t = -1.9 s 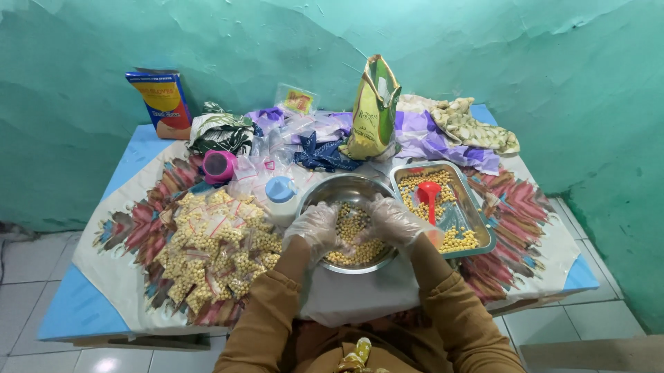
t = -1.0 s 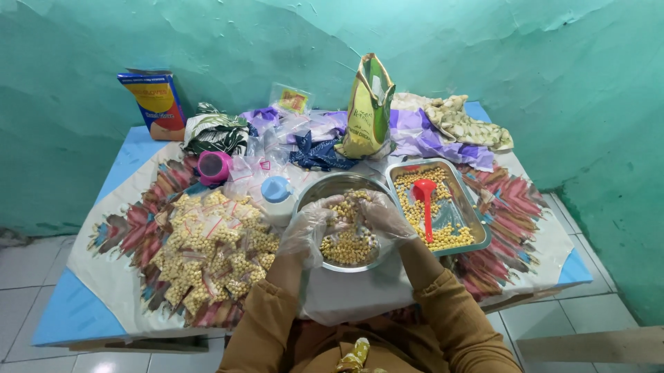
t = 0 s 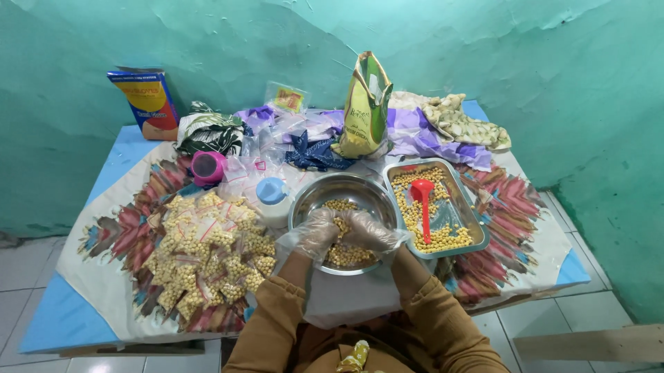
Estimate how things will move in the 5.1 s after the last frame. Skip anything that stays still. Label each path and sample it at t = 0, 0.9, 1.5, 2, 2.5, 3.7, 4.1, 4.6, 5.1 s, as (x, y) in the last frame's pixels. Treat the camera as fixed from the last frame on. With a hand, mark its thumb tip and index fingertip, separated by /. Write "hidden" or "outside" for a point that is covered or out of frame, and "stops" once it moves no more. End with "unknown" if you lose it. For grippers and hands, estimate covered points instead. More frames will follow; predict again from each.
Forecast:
left hand: (333, 230)/(345, 221) (341, 260)/(338, 233) (343, 256)/(334, 218) (340, 230)/(330, 208) (337, 216)/(337, 209) (335, 210)/(339, 198) (335, 210)/(339, 198) (339, 216)/(340, 189) (339, 230)/(339, 219)
right hand: (339, 239)/(341, 226) (352, 248)/(353, 226) (342, 216)/(329, 196) (352, 254)/(345, 209) (344, 234)/(341, 222) (341, 239)/(335, 228) (345, 224)/(338, 217) (348, 207)/(337, 194) (342, 241)/(340, 208)

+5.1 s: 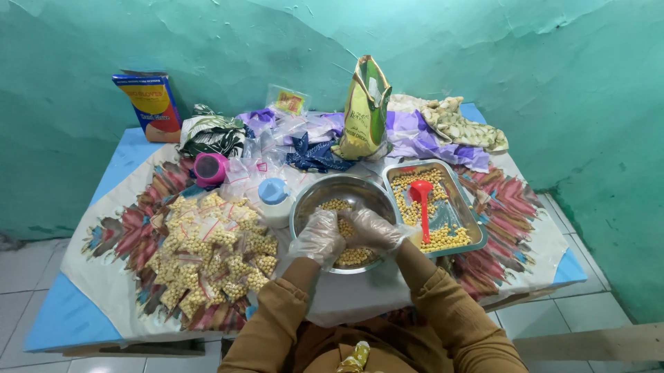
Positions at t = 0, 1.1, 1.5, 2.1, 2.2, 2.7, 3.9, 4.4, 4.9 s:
left hand: (335, 237)/(336, 225) (341, 259)/(329, 232) (342, 250)/(336, 233) (339, 232)/(341, 219) (337, 239)/(337, 222) (339, 240)/(344, 229) (352, 229)/(345, 215) (345, 216)/(339, 207) (341, 216)/(343, 219)
right hand: (338, 248)/(336, 214) (357, 239)/(346, 218) (341, 244)/(340, 234) (343, 214)/(337, 200) (350, 216)/(345, 200) (326, 258)/(332, 231) (334, 234)/(336, 222) (342, 222)/(338, 208) (339, 250)/(346, 226)

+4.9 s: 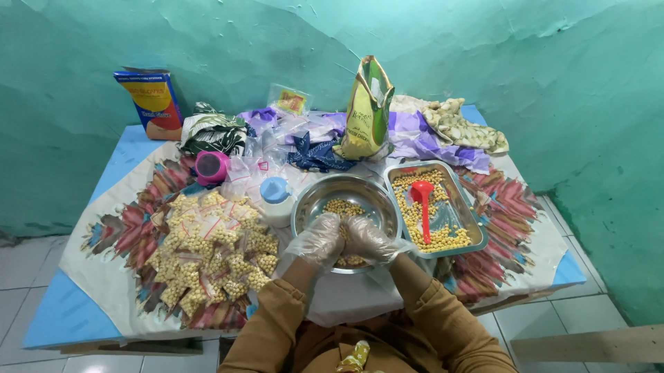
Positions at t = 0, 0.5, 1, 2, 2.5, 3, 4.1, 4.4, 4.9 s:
small clear zip bag: hidden hidden hidden hidden hidden hidden (275, 166) (274, 168) (272, 146)
left hand: (341, 217)/(343, 220) (342, 229)/(336, 202) (360, 226)/(354, 221) (333, 221)/(341, 194) (331, 230)/(333, 231) (329, 230)/(329, 229) (273, 172)/(276, 160) (274, 161)/(273, 151) (271, 145)/(270, 148)
right hand: (338, 251)/(346, 226) (343, 241)/(340, 204) (347, 236)/(344, 222) (350, 212)/(341, 205) (341, 230)/(342, 227) (340, 224)/(344, 223) (276, 176)/(280, 170) (278, 173)/(276, 173) (276, 146)/(271, 140)

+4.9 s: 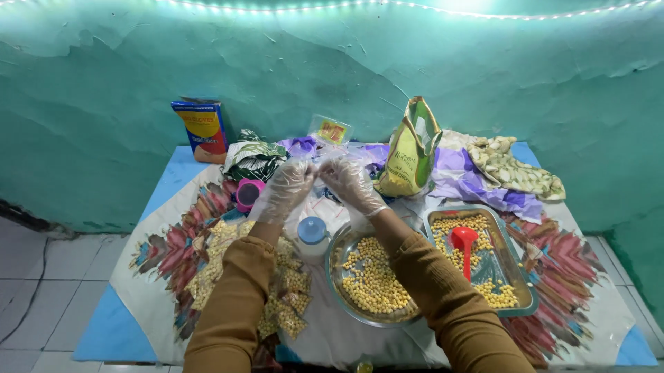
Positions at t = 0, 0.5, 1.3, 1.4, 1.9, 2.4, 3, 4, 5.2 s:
loose yellow round snacks: (376, 280) (376, 280) (376, 280) (376, 280) (376, 280) (380, 285) (390, 291) (374, 285) (391, 290)
small clear zip bag: (316, 178) (370, 215) (377, 239) (376, 240) (378, 243) (367, 244) (372, 253) (363, 250) (372, 254)
left hand: (315, 175)/(313, 178) (367, 205)/(368, 201) (400, 241)/(398, 220) (396, 241)/(393, 221) (384, 245)/(372, 227) (383, 245)/(369, 224) (389, 250)/(375, 232) (384, 242)/(367, 232) (393, 251)/(381, 240)
right hand: (321, 182)/(316, 175) (384, 211)/(381, 205) (385, 245)/(384, 237) (385, 243)/(384, 231) (383, 242)/(383, 225) (374, 296)/(370, 260) (395, 260)/(390, 250) (368, 305)/(377, 280) (393, 251)/(389, 244)

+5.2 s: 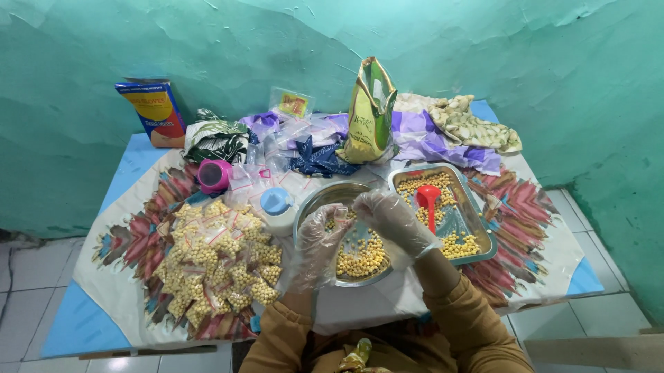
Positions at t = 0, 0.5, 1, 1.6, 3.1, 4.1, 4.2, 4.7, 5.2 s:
right hand: (358, 218)/(353, 212) (350, 252)/(356, 255) (349, 217)/(344, 211) (351, 238)/(348, 230) (346, 217)/(339, 213) (342, 217)/(344, 216) (340, 216)/(343, 213) (341, 249)/(341, 236) (343, 250)/(345, 249)

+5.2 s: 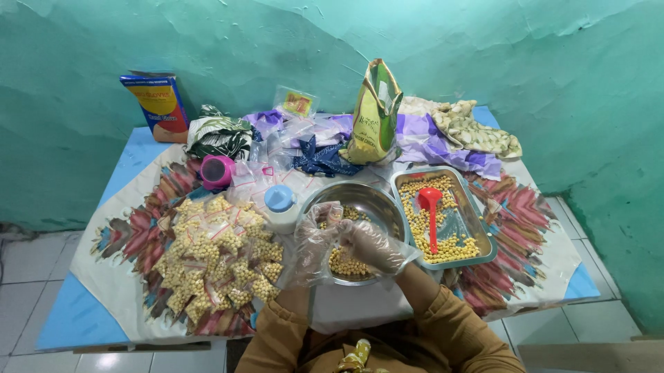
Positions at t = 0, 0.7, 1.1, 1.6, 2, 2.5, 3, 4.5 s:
left hand: (352, 217)/(337, 203) (356, 226)/(346, 217) (359, 225)/(349, 212) (343, 211)/(331, 208) (344, 211)/(334, 207) (360, 225)/(346, 211) (364, 224)/(351, 210) (342, 210)/(326, 205)
right hand: (342, 251)/(344, 250) (337, 216)/(335, 215) (338, 218)/(337, 214) (344, 247)/(344, 237) (335, 257)/(340, 252) (352, 221)/(351, 219) (342, 221)/(337, 212) (331, 251)/(333, 249)

